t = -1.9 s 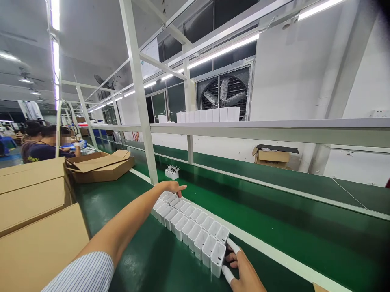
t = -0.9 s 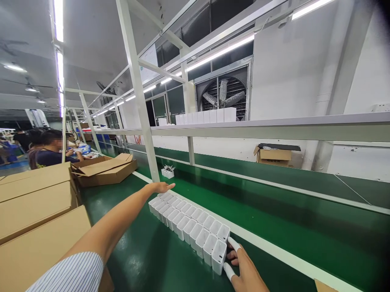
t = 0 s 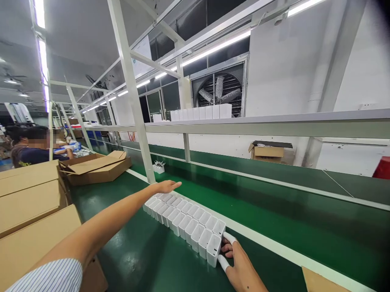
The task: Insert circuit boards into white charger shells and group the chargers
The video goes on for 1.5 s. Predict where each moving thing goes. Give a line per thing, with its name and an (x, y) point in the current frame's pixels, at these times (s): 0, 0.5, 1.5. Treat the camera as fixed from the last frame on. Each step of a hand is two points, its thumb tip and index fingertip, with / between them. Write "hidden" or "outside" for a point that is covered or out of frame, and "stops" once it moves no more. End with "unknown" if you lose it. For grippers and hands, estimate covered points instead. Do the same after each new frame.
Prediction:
right hand: (224, 261)/(220, 244) (224, 258)/(220, 245) (246, 232)/(239, 221)

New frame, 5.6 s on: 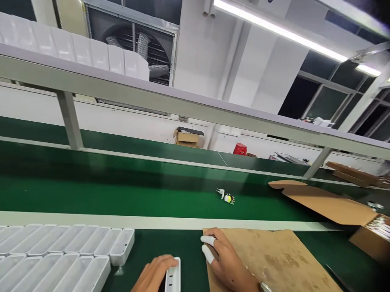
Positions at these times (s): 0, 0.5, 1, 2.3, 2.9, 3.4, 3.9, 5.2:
white charger shell: hidden hidden (173, 281) (153, 288) outside outside stops
circuit board with plug cap: (227, 197) (220, 198) (208, 225) outside outside outside outside outside
right hand: (209, 247)/(199, 240) (219, 210)/(218, 199) (207, 231)/(206, 210) outside/(184, 269) outside/(183, 283) outside/(183, 282) outside/(183, 283) outside/(183, 284)

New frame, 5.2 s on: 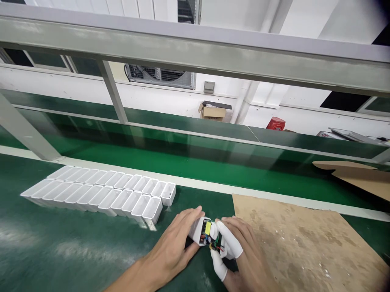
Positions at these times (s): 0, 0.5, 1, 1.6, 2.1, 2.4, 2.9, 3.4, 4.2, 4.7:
white charger shell: (199, 230) (199, 230) (199, 229) (198, 229) (199, 232) (208, 240) (195, 242) (200, 236) (198, 234) (204, 234)
circuit board with plug cap: (210, 232) (211, 233) (212, 231) (212, 231) (210, 233) (207, 242) (196, 239) (198, 237) (195, 227) (208, 214)
left hand: (196, 237)/(202, 210) (194, 236)/(202, 210) (197, 238)/(201, 210) (198, 238)/(202, 209) (199, 241)/(203, 211) (197, 254)/(207, 214) (199, 252)/(187, 202) (188, 226)/(187, 199) (189, 219)/(192, 204) (206, 252)/(192, 204)
right hand: (227, 245)/(217, 223) (230, 245)/(217, 224) (228, 243)/(219, 223) (227, 243)/(218, 222) (225, 244)/(216, 225) (230, 246)/(221, 225) (212, 250)/(199, 239) (213, 247)/(198, 235) (211, 244)/(202, 230) (213, 235)/(205, 223)

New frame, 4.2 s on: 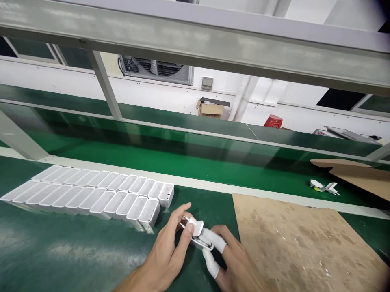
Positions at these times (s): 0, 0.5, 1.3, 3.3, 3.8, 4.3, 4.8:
white charger shell: (199, 238) (205, 237) (197, 235) (229, 206) stops
white charger shell: (166, 194) (166, 194) (166, 194) (194, 236) (180, 231) (186, 233) (192, 234)
circuit board with plug cap: (196, 230) (209, 216) (209, 222) (232, 197) stops
circuit board with plug cap: (319, 187) (319, 187) (319, 187) (281, 180) (200, 272) (206, 258) (211, 243)
left hand: (189, 223)/(191, 206) (208, 259)/(192, 207) (199, 240)/(197, 208) (189, 252)/(196, 243) (178, 248)/(191, 213) (185, 257)/(191, 210) (187, 245)/(193, 207)
right hand: (212, 248)/(203, 233) (214, 239)/(206, 226) (212, 243)/(207, 234) (278, 177)/(277, 174) (205, 251)/(202, 230) (226, 254)/(215, 227) (228, 256)/(222, 229)

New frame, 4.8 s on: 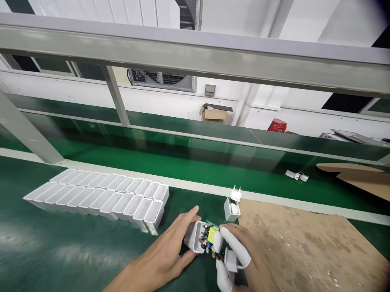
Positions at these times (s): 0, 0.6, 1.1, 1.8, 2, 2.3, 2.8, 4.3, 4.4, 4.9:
white charger shell: (195, 236) (196, 238) (198, 238) (201, 238) (202, 239) (208, 239) (210, 234) (205, 233) (206, 237) (209, 237)
circuit board with plug cap: (211, 238) (211, 242) (215, 241) (217, 240) (216, 241) (204, 240) (201, 234) (195, 232) (196, 234) (201, 234)
circuit board with plug cap: (299, 176) (299, 176) (299, 176) (299, 176) (299, 176) (299, 176) (299, 176) (239, 165) (249, 166) (280, 239)
left hand: (190, 246)/(196, 208) (189, 245)/(198, 210) (192, 246)/(197, 209) (194, 247)/(199, 211) (196, 249)/(201, 212) (199, 251)/(202, 209) (205, 257)/(193, 203) (201, 237)/(201, 207) (200, 242)/(199, 208) (205, 244)/(202, 211)
right hand: (230, 258)/(223, 229) (227, 258)/(221, 226) (228, 257)/(222, 225) (227, 259)/(222, 224) (224, 259)/(220, 224) (224, 255)/(215, 232) (218, 251)/(207, 238) (236, 162)/(239, 161) (246, 164)/(249, 162) (284, 256)/(280, 232)

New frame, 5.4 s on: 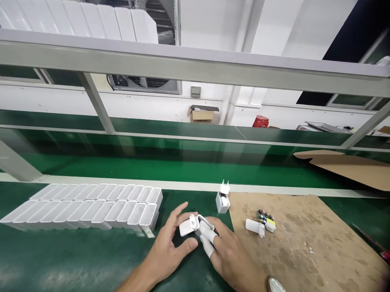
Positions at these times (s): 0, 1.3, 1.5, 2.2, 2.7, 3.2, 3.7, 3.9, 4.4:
white charger shell: (204, 228) (192, 222) (201, 208) (215, 203) stops
white charger shell: (148, 217) (148, 217) (148, 217) (144, 214) (184, 226) (185, 224) (184, 229) (186, 230) (185, 227)
circuit board with plug cap: (195, 225) (191, 214) (200, 201) (215, 194) stops
circuit board with plug cap: (265, 222) (265, 222) (265, 222) (265, 222) (265, 222) (260, 223) (215, 248) (211, 246) (206, 243)
left hand: (195, 238)/(187, 204) (192, 227)/(183, 202) (203, 215)/(193, 191) (157, 213)/(152, 208) (180, 231)/(181, 236) (190, 239)/(183, 237) (183, 242)/(183, 219) (183, 246)/(183, 211) (181, 240)/(180, 204)
right hand: (214, 241)/(199, 231) (211, 240)/(200, 230) (200, 254)/(205, 261) (200, 261)/(209, 271) (231, 241)/(222, 225) (265, 230)/(257, 211) (231, 263)/(212, 232) (226, 254)/(211, 229) (220, 249)/(206, 228)

